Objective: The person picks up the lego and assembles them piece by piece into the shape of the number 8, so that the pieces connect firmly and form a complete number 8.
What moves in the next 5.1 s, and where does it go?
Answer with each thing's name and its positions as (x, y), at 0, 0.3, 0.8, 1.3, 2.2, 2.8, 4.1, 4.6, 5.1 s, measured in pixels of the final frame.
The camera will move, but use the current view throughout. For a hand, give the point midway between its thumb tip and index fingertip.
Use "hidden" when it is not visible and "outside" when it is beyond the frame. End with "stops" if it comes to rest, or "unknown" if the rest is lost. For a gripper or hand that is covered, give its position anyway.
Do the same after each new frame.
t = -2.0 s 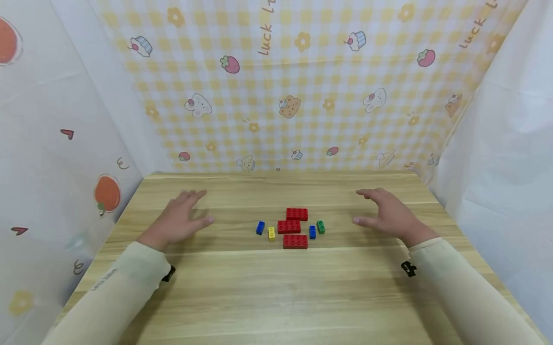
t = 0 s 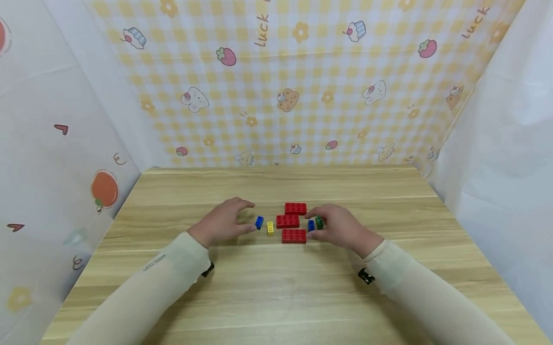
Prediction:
small blue lego brick: (259, 222) (259, 222) (259, 222) (260, 221) (259, 221) (268, 222) (282, 231) stops
left hand: (251, 219) (255, 220) (255, 222) (255, 222) (256, 223) (264, 224) (278, 236) stops

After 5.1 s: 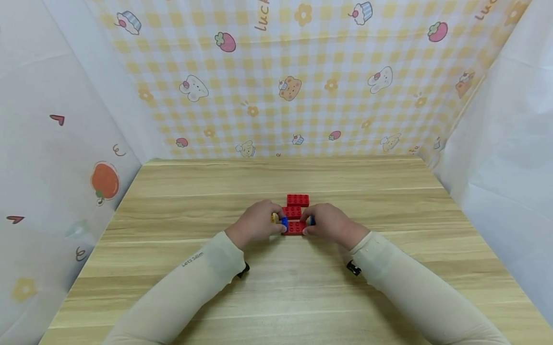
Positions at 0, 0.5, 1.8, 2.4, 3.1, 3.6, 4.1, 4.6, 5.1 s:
right hand: (300, 229) (300, 229) (303, 221) (317, 213) stops

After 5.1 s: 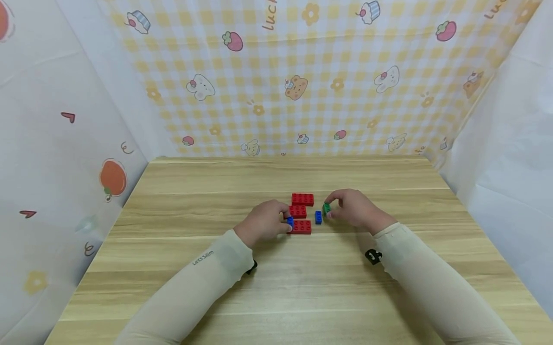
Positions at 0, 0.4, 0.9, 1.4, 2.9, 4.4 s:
small green lego brick: (327, 208) (325, 208) (324, 208) (320, 211) (309, 221) (310, 223)
right hand: (325, 211) (324, 211) (323, 212) (318, 213) (305, 225) (306, 227)

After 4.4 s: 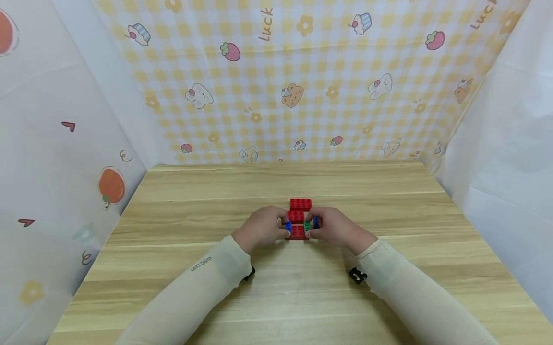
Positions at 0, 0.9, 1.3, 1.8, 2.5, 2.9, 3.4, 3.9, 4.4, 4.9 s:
left hand: (285, 234) (285, 234) (285, 234) (283, 216) (284, 215) (284, 216) (284, 217) (283, 216) (285, 210) (284, 210)

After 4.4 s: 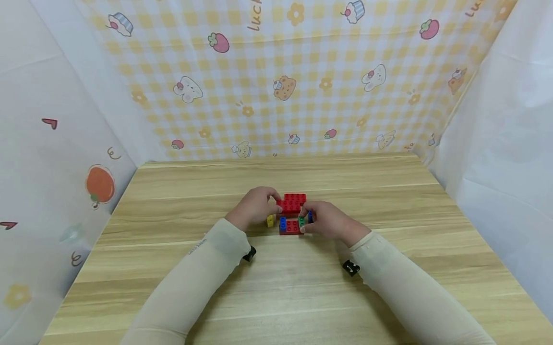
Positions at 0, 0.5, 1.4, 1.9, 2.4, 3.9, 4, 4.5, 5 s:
large red lego brick: (289, 206) (288, 205) (292, 216) stops
left hand: (279, 206) (277, 206) (280, 218) stops

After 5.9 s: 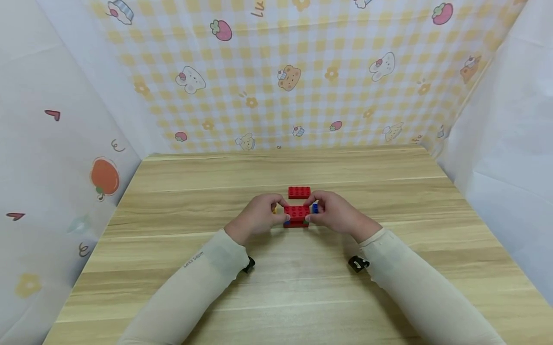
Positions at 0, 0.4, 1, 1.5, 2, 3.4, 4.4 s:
left hand: (285, 215) (285, 215) (286, 216) (286, 215) (285, 215) (270, 216) (271, 217)

